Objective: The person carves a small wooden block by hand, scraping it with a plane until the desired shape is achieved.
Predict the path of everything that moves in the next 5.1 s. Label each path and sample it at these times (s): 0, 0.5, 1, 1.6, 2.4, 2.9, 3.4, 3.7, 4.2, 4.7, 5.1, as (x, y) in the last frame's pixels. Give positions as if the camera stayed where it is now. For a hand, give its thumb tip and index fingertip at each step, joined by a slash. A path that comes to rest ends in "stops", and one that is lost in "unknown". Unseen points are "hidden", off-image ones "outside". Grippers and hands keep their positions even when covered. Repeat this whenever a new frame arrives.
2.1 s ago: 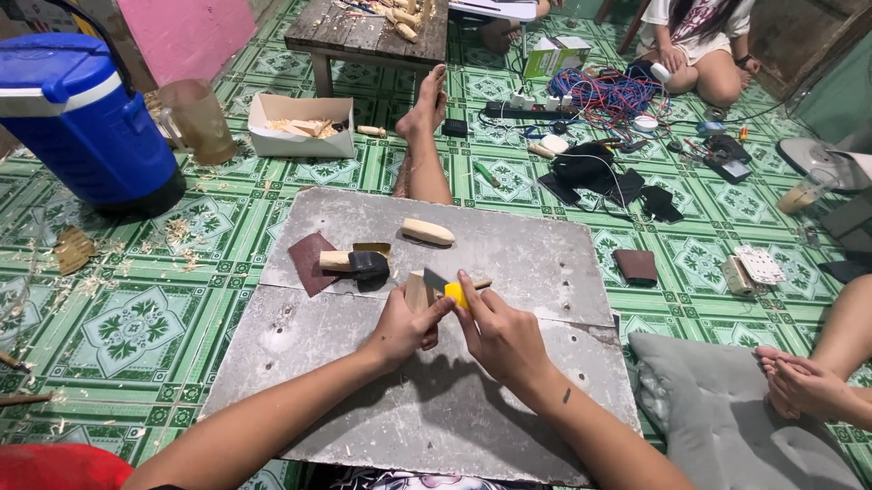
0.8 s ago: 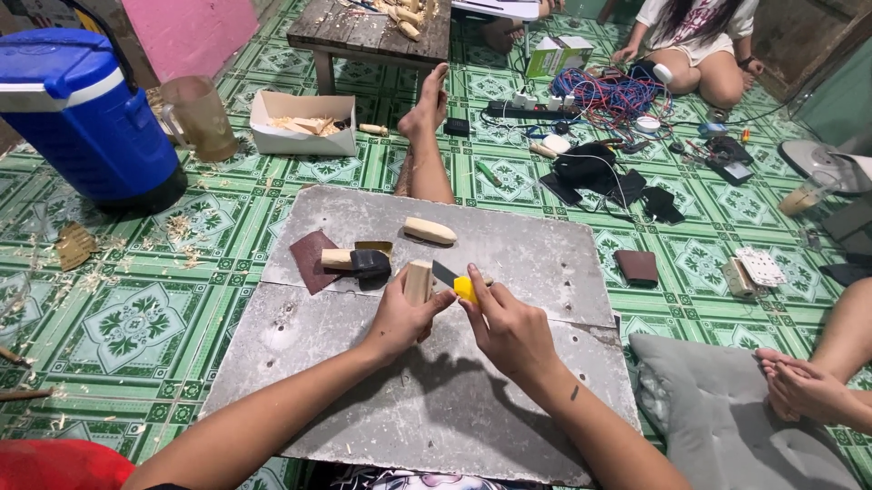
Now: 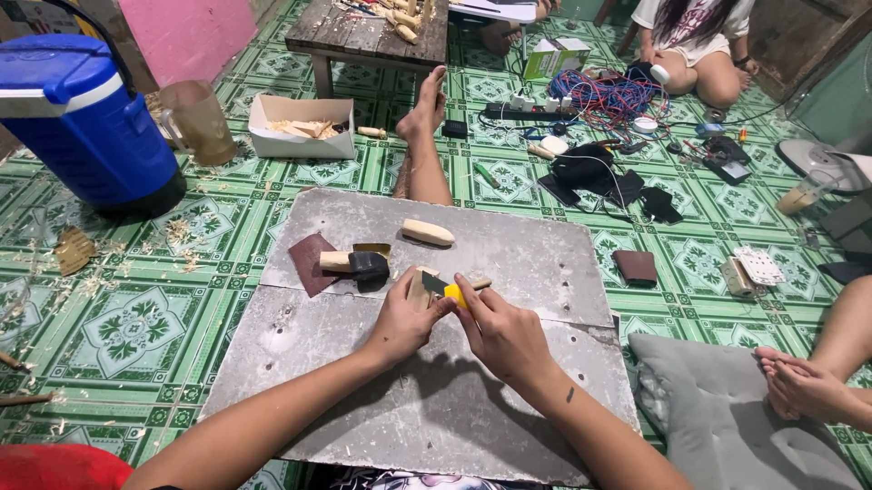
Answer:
rectangular wooden block: (418, 293) (425, 292) (430, 305) (437, 300) (435, 290) (435, 292) (434, 296) (435, 301) (428, 304) (421, 298) (412, 292)
yellow utility knife: (456, 294) (453, 302) (470, 284) (479, 293) (479, 316) (477, 317) (479, 287) (467, 282) (459, 295) (449, 301) (458, 289)
left hand: (457, 298)/(434, 295) (451, 303)/(442, 286) (434, 305)/(449, 273) (435, 306)/(449, 258) (432, 289)/(432, 245) (433, 289)/(435, 246) (433, 289)/(439, 249) (434, 293)/(443, 255) (438, 300)/(437, 267) (452, 308)/(445, 277) (450, 291)/(435, 282)
right hand: (459, 304)/(454, 274) (456, 313)/(449, 279) (474, 290)/(460, 268) (479, 300)/(485, 301) (480, 324)/(488, 324) (477, 326)/(478, 323) (489, 288)/(473, 286) (481, 297)/(461, 271) (466, 310)/(454, 277) (455, 315)/(443, 280) (460, 305)/(457, 272)

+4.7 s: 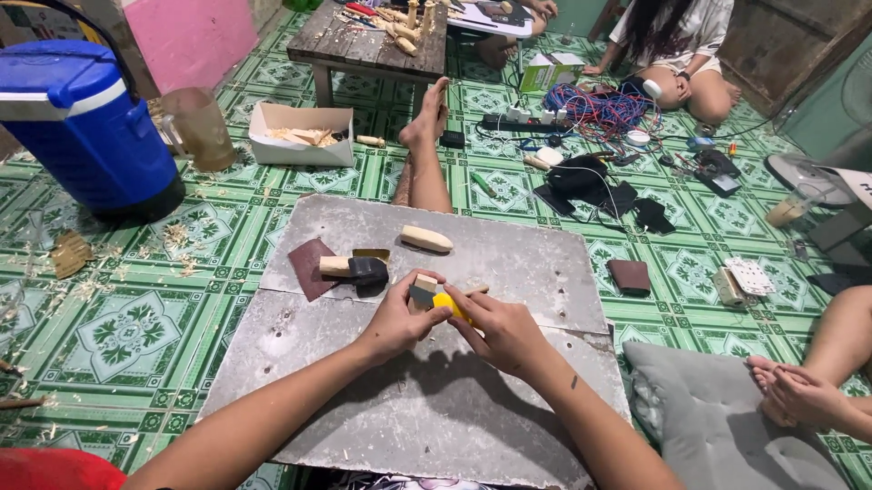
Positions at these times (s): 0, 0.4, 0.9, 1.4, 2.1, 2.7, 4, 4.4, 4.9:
yellow utility knife: (448, 305) (457, 292) (446, 306) (446, 305) (457, 294) (446, 304) (465, 290) stops
left hand: (451, 311)/(445, 282) (449, 295)/(434, 286) (451, 315)/(438, 297) (450, 314)/(440, 299) (447, 299)/(427, 289) (458, 317)/(443, 296) (433, 292)/(426, 269) (434, 293)/(430, 275) (436, 296)/(430, 276)
right hand: (455, 319)/(442, 284) (459, 309)/(456, 276) (451, 321)/(442, 285) (452, 319)/(441, 284) (459, 308)/(453, 271) (452, 318)/(441, 285) (464, 307)/(460, 270) (468, 300)/(459, 267) (469, 302)/(461, 261)

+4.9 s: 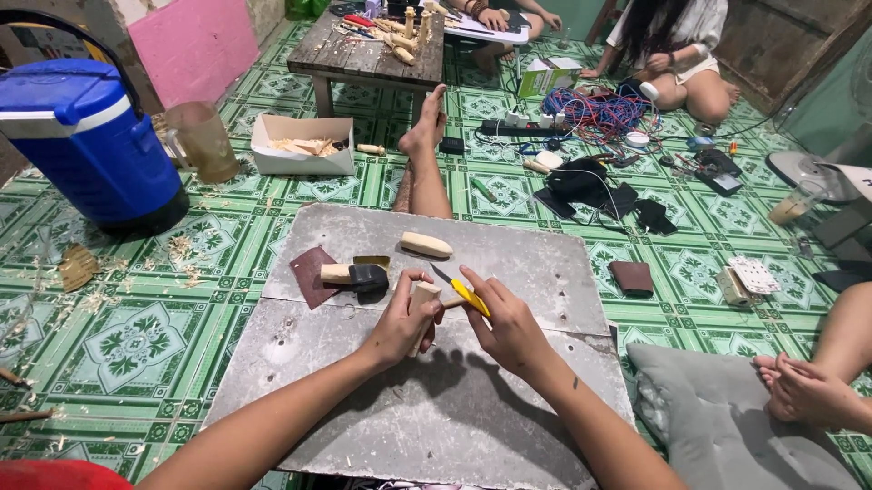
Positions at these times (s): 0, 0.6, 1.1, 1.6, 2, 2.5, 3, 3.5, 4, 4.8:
yellow utility knife: (466, 293) (468, 281) (467, 286) (468, 290) (472, 289) (460, 293) (448, 313) stops
left hand: (435, 301)/(429, 281) (426, 288)/(430, 280) (432, 294)/(435, 292) (422, 285)/(434, 275) (423, 287)/(434, 275) (436, 310)/(437, 277) (449, 325)/(444, 294) stops
right hand: (467, 306)/(458, 266) (480, 296)/(467, 260) (483, 304)/(466, 263) (483, 308)/(460, 277) (490, 310)/(466, 278) (469, 302)/(453, 284) (456, 324)/(444, 297) stops

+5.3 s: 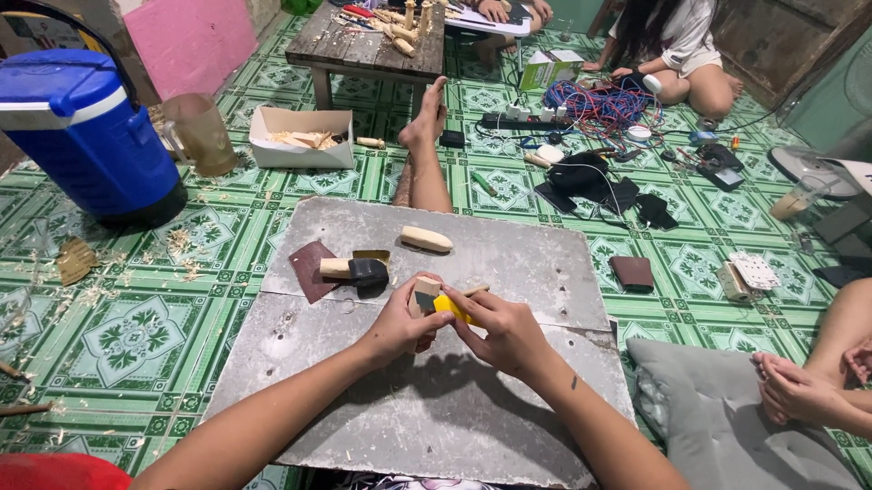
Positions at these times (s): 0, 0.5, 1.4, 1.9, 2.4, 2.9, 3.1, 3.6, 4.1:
left hand: (449, 318)/(444, 293) (449, 316)/(443, 291) (451, 314)/(441, 289) (453, 310)/(440, 290) (454, 309)/(439, 295) (455, 305)/(437, 298) (454, 300)/(434, 296) (455, 318)/(443, 293) (453, 319)/(443, 293)

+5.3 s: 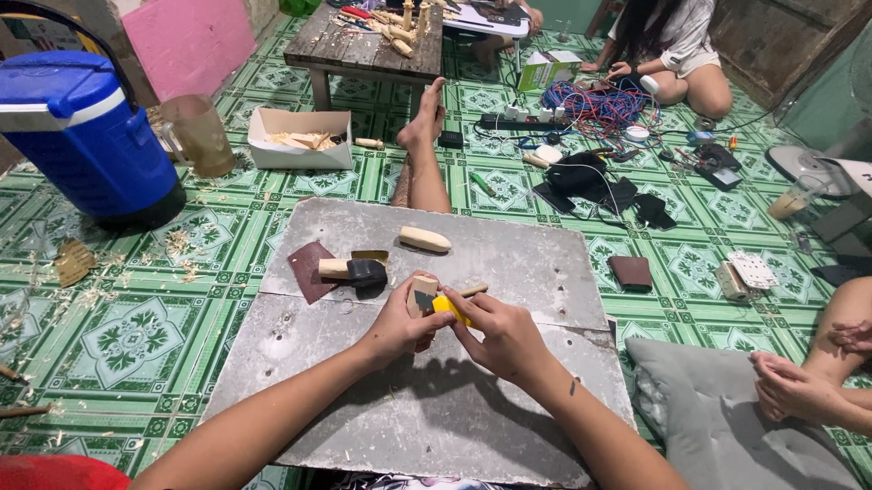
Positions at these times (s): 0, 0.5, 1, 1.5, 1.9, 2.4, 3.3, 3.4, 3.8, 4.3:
rectangular wooden block: (420, 302) (418, 302) (417, 301) (416, 299) (414, 299) (413, 296) (395, 287) (399, 288) stops
yellow utility knife: (447, 306) (447, 305) (448, 303) (449, 302) (454, 297) (457, 296) (455, 301) (453, 300) (455, 299) (465, 292)
left hand: (452, 316)/(442, 292) (451, 313)/(441, 290) (453, 313)/(439, 289) (454, 311)/(436, 291) (456, 305)/(435, 294) (453, 302)/(432, 289) (422, 277)/(416, 274) (427, 282)/(417, 277) stops
right hand: (455, 320)/(441, 287) (456, 319)/(442, 287) (457, 318)/(445, 288) (457, 315)/(447, 286) (458, 310)/(451, 281) (460, 310)/(454, 277) (458, 314)/(451, 284) (457, 315)/(450, 285) (460, 313)/(453, 285) (468, 307)/(463, 276)

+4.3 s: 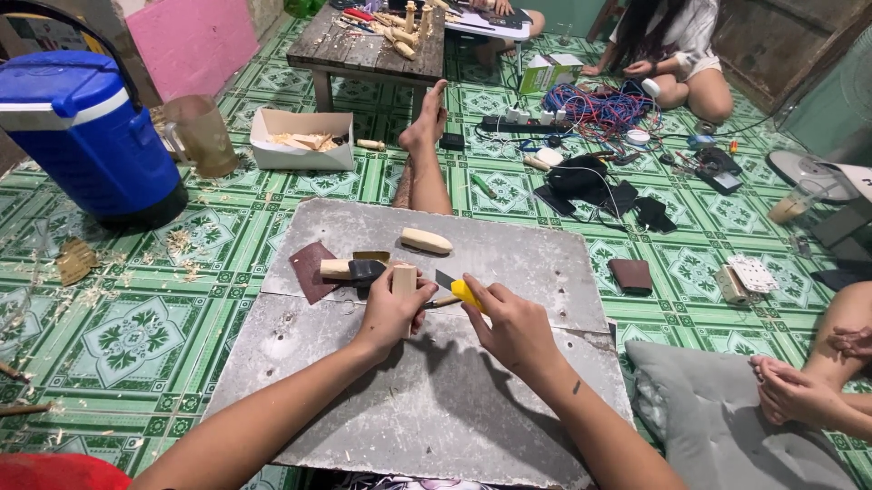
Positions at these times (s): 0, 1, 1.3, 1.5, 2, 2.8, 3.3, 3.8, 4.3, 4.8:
rectangular wooden block: (405, 289) (422, 301) (422, 302) (423, 301) (421, 301) (420, 301) (418, 301) (420, 296) (417, 302) (421, 296)
yellow utility knife: (465, 291) (448, 308) (448, 310) (447, 310) (447, 309) (450, 304) (452, 299) (451, 301) (454, 300) (448, 308)
left hand: (431, 286)/(418, 278) (451, 322)/(443, 283) (451, 322)/(443, 285) (450, 322)/(442, 286) (449, 321)/(443, 287) (451, 313)/(439, 286) (453, 304)/(439, 289) (450, 309)/(433, 281) stops
right hand: (468, 307)/(463, 276) (457, 320)/(446, 290) (457, 321)/(447, 292) (456, 322)/(447, 293) (456, 323)/(448, 294) (459, 319)/(450, 290) (460, 314)/(454, 286) (462, 311)/(452, 283) (461, 314)/(451, 286) (456, 320)/(445, 292)

